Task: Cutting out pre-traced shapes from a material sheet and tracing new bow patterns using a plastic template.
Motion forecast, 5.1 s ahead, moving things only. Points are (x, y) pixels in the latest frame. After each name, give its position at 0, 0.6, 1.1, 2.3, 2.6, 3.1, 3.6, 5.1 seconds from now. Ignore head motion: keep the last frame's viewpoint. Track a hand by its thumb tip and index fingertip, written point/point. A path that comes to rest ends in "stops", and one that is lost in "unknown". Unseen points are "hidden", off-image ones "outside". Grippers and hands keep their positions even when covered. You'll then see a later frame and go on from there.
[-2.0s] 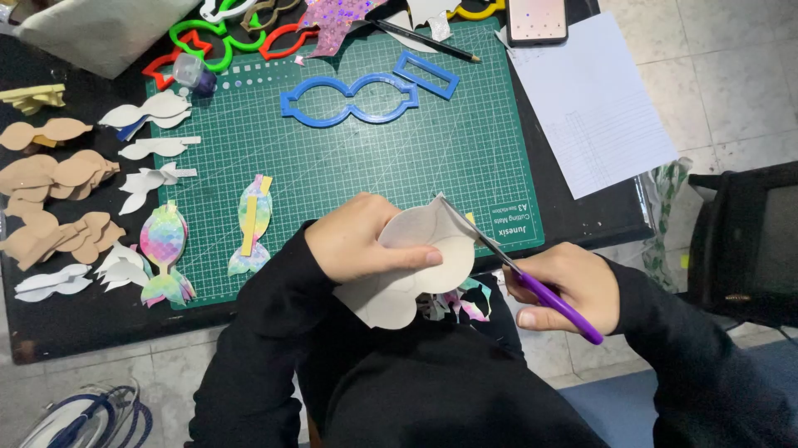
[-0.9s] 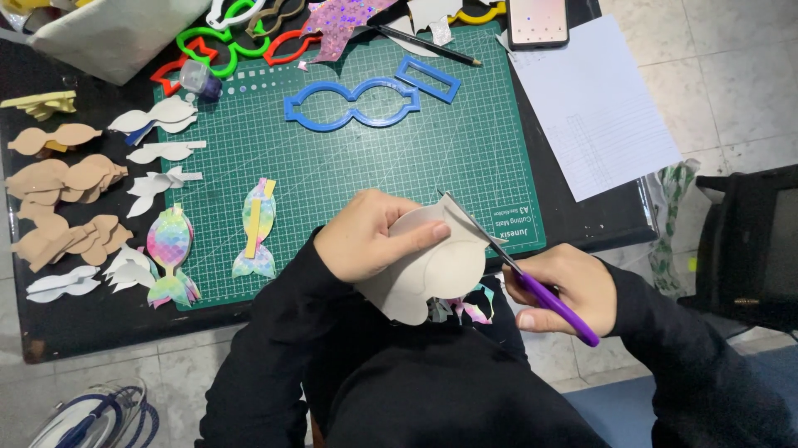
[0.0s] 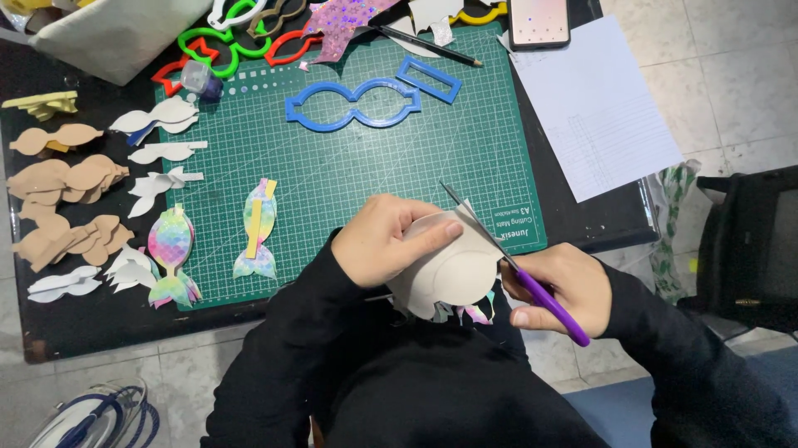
purple-handled scissors: (515, 266) (511, 263) (524, 239) (526, 186) (531, 208) (505, 310) (468, 292) (471, 295)
white sheet with traced bow outlines: (449, 261) (448, 262) (439, 260) (433, 216) (448, 208) (421, 205) (427, 218) (438, 215)
left hand: (457, 223)/(460, 236) (455, 223)/(457, 236) (443, 228)/(445, 234) (429, 216)/(411, 194) (442, 257)/(438, 253) (417, 235)/(422, 219) (420, 246)/(424, 240) (432, 251)/(436, 248)
right hand: (503, 317)/(532, 301) (495, 306)/(533, 298) (502, 281)/(530, 277) (467, 227)/(505, 223) (467, 221)/(503, 233) (508, 363)/(510, 346) (458, 347)/(468, 323) (458, 351)/(476, 331)

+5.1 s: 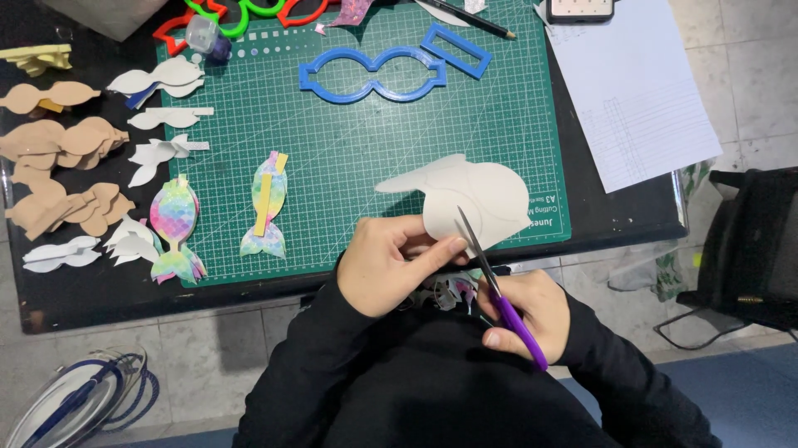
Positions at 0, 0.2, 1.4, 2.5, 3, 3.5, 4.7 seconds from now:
white sheet with traced bow outlines: (471, 202) (473, 202) (474, 190) (455, 183) (455, 176) (460, 167) (469, 169)
left hand: (463, 240)/(465, 237) (466, 240)/(468, 240) (468, 233)/(470, 222) (468, 231)/(451, 214) (463, 231)/(437, 184) (463, 226)/(421, 164) (469, 234)/(435, 169)
right hand: (478, 344)/(495, 323) (479, 343)/(497, 323) (472, 324)/(470, 314) (470, 320)/(477, 315) (476, 322)/(477, 314) (471, 329)/(482, 320) (482, 323)/(488, 312)

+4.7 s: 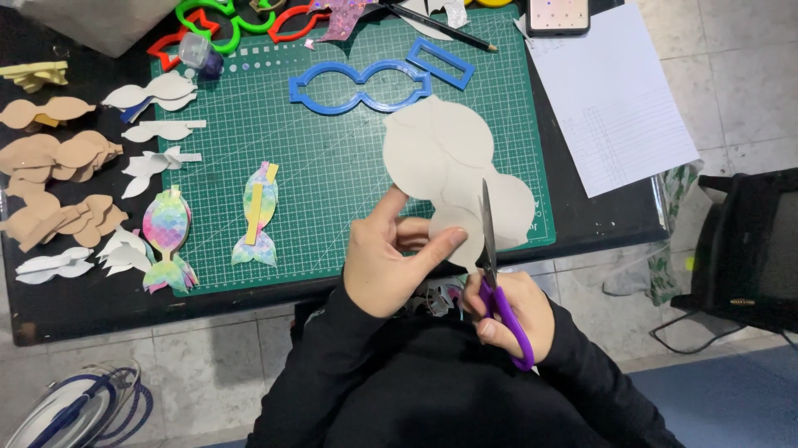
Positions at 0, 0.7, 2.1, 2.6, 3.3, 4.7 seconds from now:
purple-handled scissors: (493, 281) (498, 284) (508, 284) (510, 282) stops
white sheet with traced bow outlines: (456, 174) (465, 181) (477, 189) (484, 192) (488, 195) (494, 204)
left hand: (458, 237)/(424, 174) (458, 244)/(439, 186) (456, 235)/(443, 170) (460, 243)/(456, 171) (460, 243)/(458, 171) (463, 256)/(470, 182)
right hand: (473, 324)/(480, 314) (482, 332)/(494, 320) (494, 333)/(508, 318) (500, 331)/(512, 311) (503, 333)/(521, 311) (503, 332)/(526, 308)

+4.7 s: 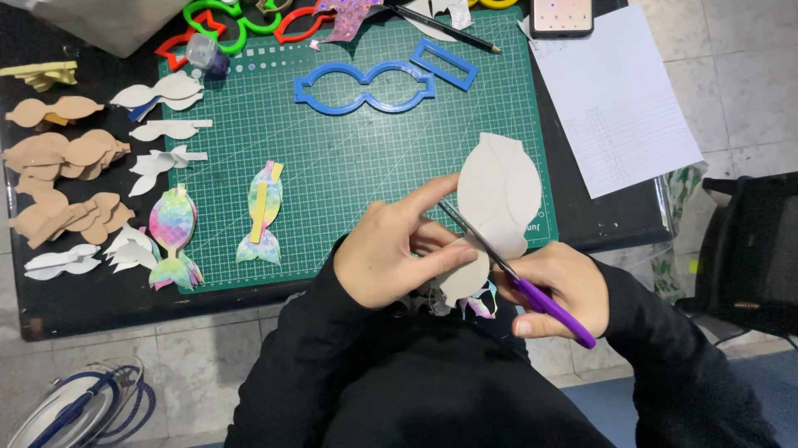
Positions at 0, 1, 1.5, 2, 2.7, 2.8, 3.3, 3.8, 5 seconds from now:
purple-handled scissors: (514, 276) (486, 283) (472, 288) (475, 288) (477, 288) (475, 288) (478, 280) (479, 281) (485, 272)
white sheet with traced bow outlines: (496, 202) (474, 204) (468, 207) (470, 204) (475, 204) (474, 202) (484, 202) stops
left hand: (465, 253)/(472, 179) (462, 242)/(440, 209) (455, 239)/(448, 235) (464, 243)/(459, 237) (469, 244)/(465, 237) (464, 237)/(459, 226) (468, 228)/(469, 212) (469, 229)/(467, 214) (468, 227)/(468, 231)
right hand: (505, 330)/(528, 306) (468, 324)/(479, 313) (446, 327)/(461, 318) (445, 322)/(457, 317) (449, 321)/(461, 314) (448, 322)/(462, 316) (453, 332)/(457, 311) (456, 325)/(456, 310) (470, 317)/(458, 300)

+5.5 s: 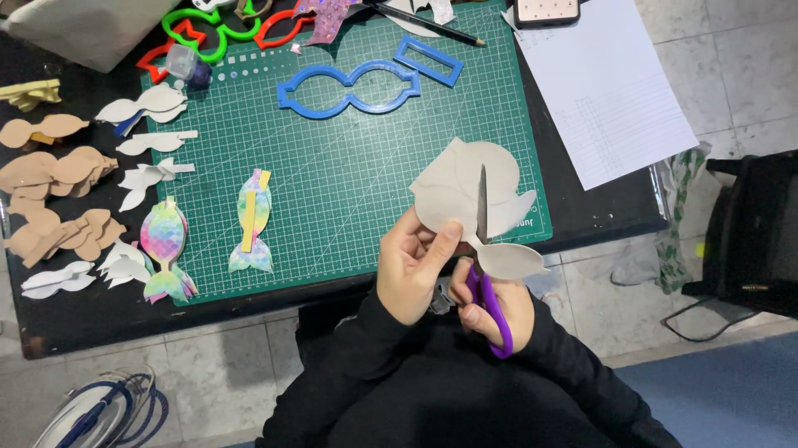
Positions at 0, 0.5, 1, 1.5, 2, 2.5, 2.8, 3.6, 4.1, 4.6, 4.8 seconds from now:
purple-handled scissors: (480, 268) (482, 267) (485, 271) (484, 273) (488, 269) (490, 268) stops
white sheet with traced bow outlines: (474, 193) (481, 201) (484, 205) (480, 202) (490, 210) (493, 214) (495, 218) (497, 228) (498, 234) (502, 235) (504, 238)
left hand: (454, 222)/(456, 216) (455, 232)/(458, 227) (456, 229)/(460, 227) (460, 228)/(461, 236) (464, 228)/(455, 250) (462, 237)/(453, 256) (464, 239)/(453, 260) (459, 238)/(445, 262) (460, 238)/(440, 266) (461, 234)/(450, 259) (463, 236)/(455, 259)
right hand: (458, 312)/(462, 303) (464, 317)/(463, 303) (465, 315)/(475, 308) (462, 321)/(469, 313) (472, 319)/(482, 312) (474, 329)/(472, 302) (478, 326)/(478, 302) (477, 327)/(475, 303) (482, 327)/(480, 302) (484, 321)/(480, 302) (476, 323)/(467, 294)

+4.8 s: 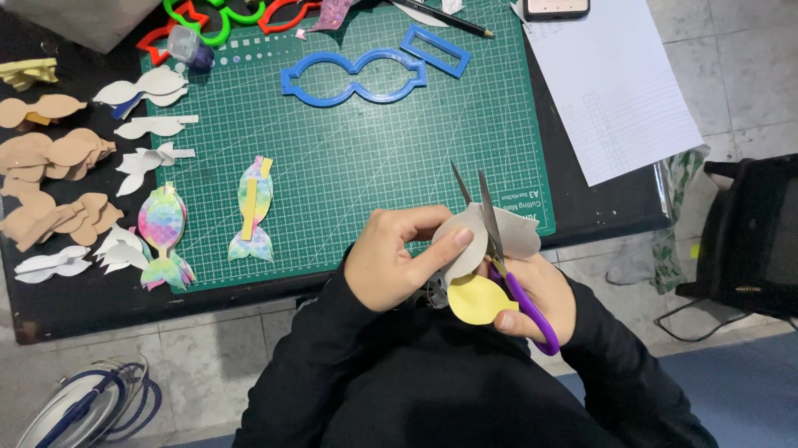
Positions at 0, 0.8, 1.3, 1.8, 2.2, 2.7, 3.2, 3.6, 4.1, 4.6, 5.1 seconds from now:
purple-handled scissors: (501, 268) (508, 267) (511, 268) (514, 269) (501, 265) (481, 248) (466, 194) (531, 204) (521, 211) (542, 208) (550, 216)
white sheet with traced bow outlines: (509, 234) (509, 234) (509, 234) (509, 234) (506, 226) (500, 205) (468, 191) stops
white and yellow bow cutout: hidden hidden hidden hidden hidden (461, 241) (422, 183) (261, 233) (256, 221) (256, 224) (270, 211)
left hand: (470, 231)/(461, 254) (471, 220)/(472, 241) (471, 226)/(473, 249) (471, 224)/(471, 248) (478, 225)/(481, 244) (463, 205)/(472, 223) (420, 143)/(431, 164) (247, 207)/(262, 210) (255, 188)/(216, 178) (280, 250)/(234, 226) (287, 209)/(248, 194)
right hand: (482, 320)/(471, 290) (490, 321)/(507, 305) (496, 321)/(512, 297) (498, 323)/(519, 303) (489, 320)/(500, 304) (453, 288)/(471, 298) (444, 227)/(455, 241) (516, 235)/(508, 244) (509, 240)/(502, 252) (521, 234)/(518, 245) (518, 243)/(519, 251)

